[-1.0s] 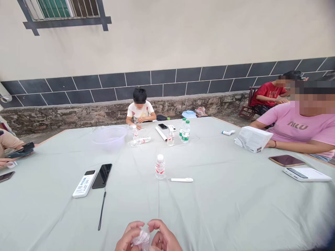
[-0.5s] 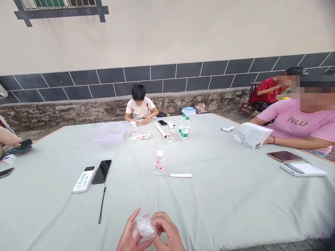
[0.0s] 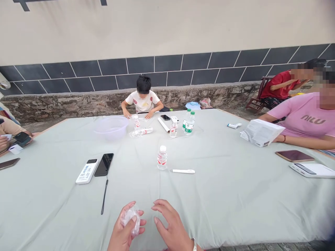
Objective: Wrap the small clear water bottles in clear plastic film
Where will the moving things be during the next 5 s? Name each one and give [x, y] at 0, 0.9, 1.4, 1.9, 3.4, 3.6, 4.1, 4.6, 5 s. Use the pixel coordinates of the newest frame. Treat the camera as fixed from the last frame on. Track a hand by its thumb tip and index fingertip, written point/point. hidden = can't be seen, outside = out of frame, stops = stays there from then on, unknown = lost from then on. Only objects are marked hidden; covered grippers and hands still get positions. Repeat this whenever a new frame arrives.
small clear water bottle with red label: [162, 158] [161, 145] [151, 127] [144, 115] stops
small clear water bottle with red label: [143, 131] [143, 131] [143, 131] [143, 131] [143, 131] [143, 131] [143, 133] [151, 160] [149, 187]
crumpled clear plastic film: [131, 220] hidden hidden [128, 208] [117, 127] stops
clear plastic film sheet: [141, 132] [141, 132] [141, 132] [141, 132] [141, 132] [141, 132] [141, 134] [150, 159] [148, 184]
right hand: [159, 219]/[152, 210] [158, 152]/[162, 150] unknown

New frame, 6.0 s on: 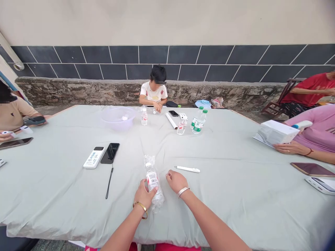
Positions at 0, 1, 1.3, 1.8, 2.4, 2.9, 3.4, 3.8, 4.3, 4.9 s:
small clear water bottle with red label: [153, 183] [154, 184] [154, 183] [154, 185] [155, 184] [154, 183] [154, 183] [154, 182] [150, 167] [154, 182]
clear plastic film sheet: [153, 183] [154, 184] [154, 182] [154, 184] [155, 183] [156, 183] [158, 185] [159, 186] [151, 162] [154, 182]
white utility knife: [187, 169] [160, 167] [175, 199] [190, 179] stops
left hand: [155, 186]/[146, 180] [149, 181]/[148, 182] stops
right hand: [168, 174]/[167, 175] [160, 168]/[158, 168] [175, 201]/[171, 198] [175, 174]/[175, 172] [166, 177]/[166, 183] [163, 181]/[165, 175] [170, 187]/[167, 182] [176, 189]/[171, 182] [143, 187]/[145, 170] [158, 187]/[159, 174]

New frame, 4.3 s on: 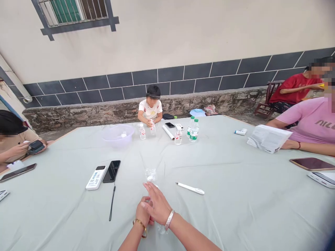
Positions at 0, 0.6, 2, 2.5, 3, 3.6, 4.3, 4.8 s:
small clear water bottle with red label: [151, 181] [155, 198] stops
clear plastic film sheet: [151, 176] [156, 197] stops
right hand: [144, 202]/[145, 184] [160, 202]/[160, 188] stops

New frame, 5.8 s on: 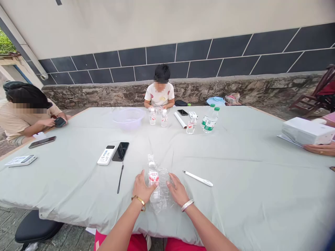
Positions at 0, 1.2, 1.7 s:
small clear water bottle with red label: [154, 181] [145, 182] [146, 183]
clear plastic film sheet: [161, 185] [154, 182] [151, 184]
left hand: [154, 182]/[143, 171] [135, 177]/[137, 184] [135, 179]/[135, 186]
right hand: [168, 181]/[167, 172] [165, 183]/[160, 183] [145, 173]/[150, 177]

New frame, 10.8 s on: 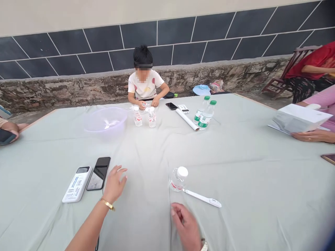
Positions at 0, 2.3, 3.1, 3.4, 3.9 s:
small clear water bottle with red label: [152, 118] [152, 162] [155, 222] stops
white utility knife: [203, 198] [203, 198] [203, 198] [197, 194] [173, 193]
left hand: [125, 175]/[126, 170] [145, 212]/[141, 196] [155, 211]/[148, 201] [155, 211]/[150, 205] [153, 210]/[149, 206]
right hand: [173, 209]/[171, 208] [150, 168]/[153, 161] [187, 190]/[184, 182] [198, 194]/[198, 194] [175, 194]/[176, 193]

